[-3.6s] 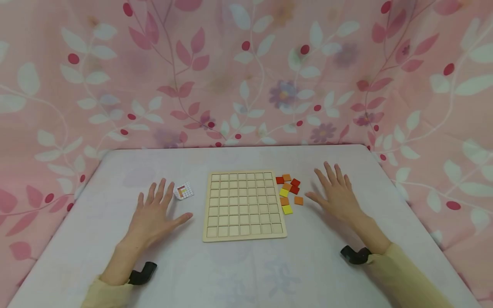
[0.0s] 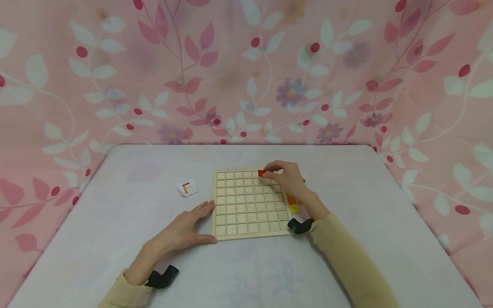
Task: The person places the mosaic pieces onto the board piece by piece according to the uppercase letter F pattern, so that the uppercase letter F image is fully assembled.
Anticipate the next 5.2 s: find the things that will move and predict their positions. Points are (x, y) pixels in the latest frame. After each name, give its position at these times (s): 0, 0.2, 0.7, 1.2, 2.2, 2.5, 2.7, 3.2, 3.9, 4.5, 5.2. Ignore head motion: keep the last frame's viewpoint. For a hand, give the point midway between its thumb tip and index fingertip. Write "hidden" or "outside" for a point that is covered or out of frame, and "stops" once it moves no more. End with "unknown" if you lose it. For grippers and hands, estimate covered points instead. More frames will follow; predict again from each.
right hand: (262, 173) (258, 173) (257, 179) (257, 181) (257, 181) (257, 181) (257, 181) (260, 177) (299, 172) (302, 179) (302, 181)

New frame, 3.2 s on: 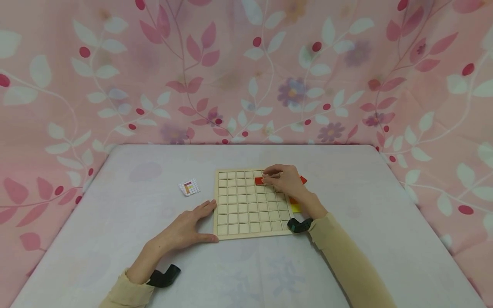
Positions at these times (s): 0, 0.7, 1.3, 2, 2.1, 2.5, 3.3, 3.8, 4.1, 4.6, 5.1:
red square mosaic tile: (303, 180) (303, 180) (303, 180) (303, 178) (303, 178) (302, 178) (303, 179) (299, 174) (285, 170) (257, 171) (251, 175)
right hand: (262, 177) (300, 172) (304, 179) (304, 180) (304, 180) (304, 180) (304, 180) (302, 175) (287, 170) (258, 170) (252, 175)

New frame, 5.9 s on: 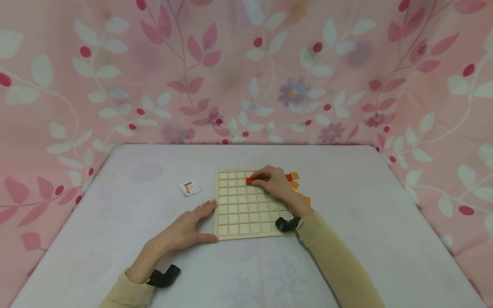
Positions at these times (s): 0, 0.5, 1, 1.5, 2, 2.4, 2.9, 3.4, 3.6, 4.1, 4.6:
right hand: (250, 180) (250, 180) (250, 180) (250, 178) (282, 165) (294, 172) (289, 177) stops

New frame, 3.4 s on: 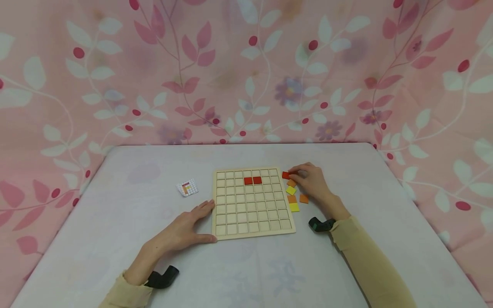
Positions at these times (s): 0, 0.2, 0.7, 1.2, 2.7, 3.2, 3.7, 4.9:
red square mosaic tile: (286, 175) (286, 175) (285, 176) (285, 176) (251, 174) (239, 175) (238, 181) (238, 181)
right hand: (288, 175) (287, 175) (287, 176) (287, 176) (252, 175) (239, 177) (238, 181) (238, 181)

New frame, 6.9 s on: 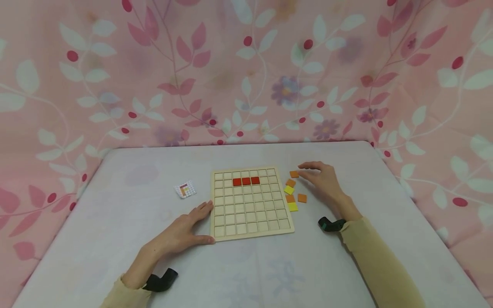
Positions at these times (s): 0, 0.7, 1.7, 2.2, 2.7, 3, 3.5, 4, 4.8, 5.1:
orange square mosaic tile: (294, 174) (294, 174) (294, 175) (292, 171) (271, 174) (255, 176) (237, 186) stops
right hand: (298, 171) (296, 175) (297, 176) (295, 172) (274, 176) (257, 176) (238, 187) stops

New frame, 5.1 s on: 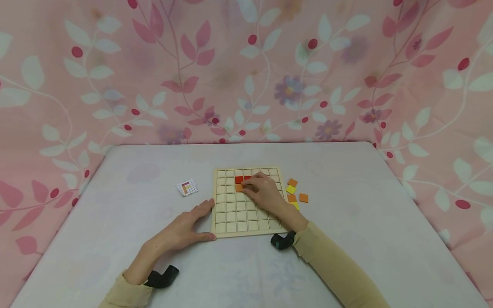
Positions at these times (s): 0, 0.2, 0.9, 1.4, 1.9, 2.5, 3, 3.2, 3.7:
orange square mosaic tile: (292, 182) (292, 182) (292, 182) (292, 182) (292, 182) (293, 181) (292, 178) (283, 179) (254, 182)
right hand: (240, 189) (240, 189) (281, 174) (300, 178) (295, 184) (296, 184) (294, 180) (285, 181) (257, 184)

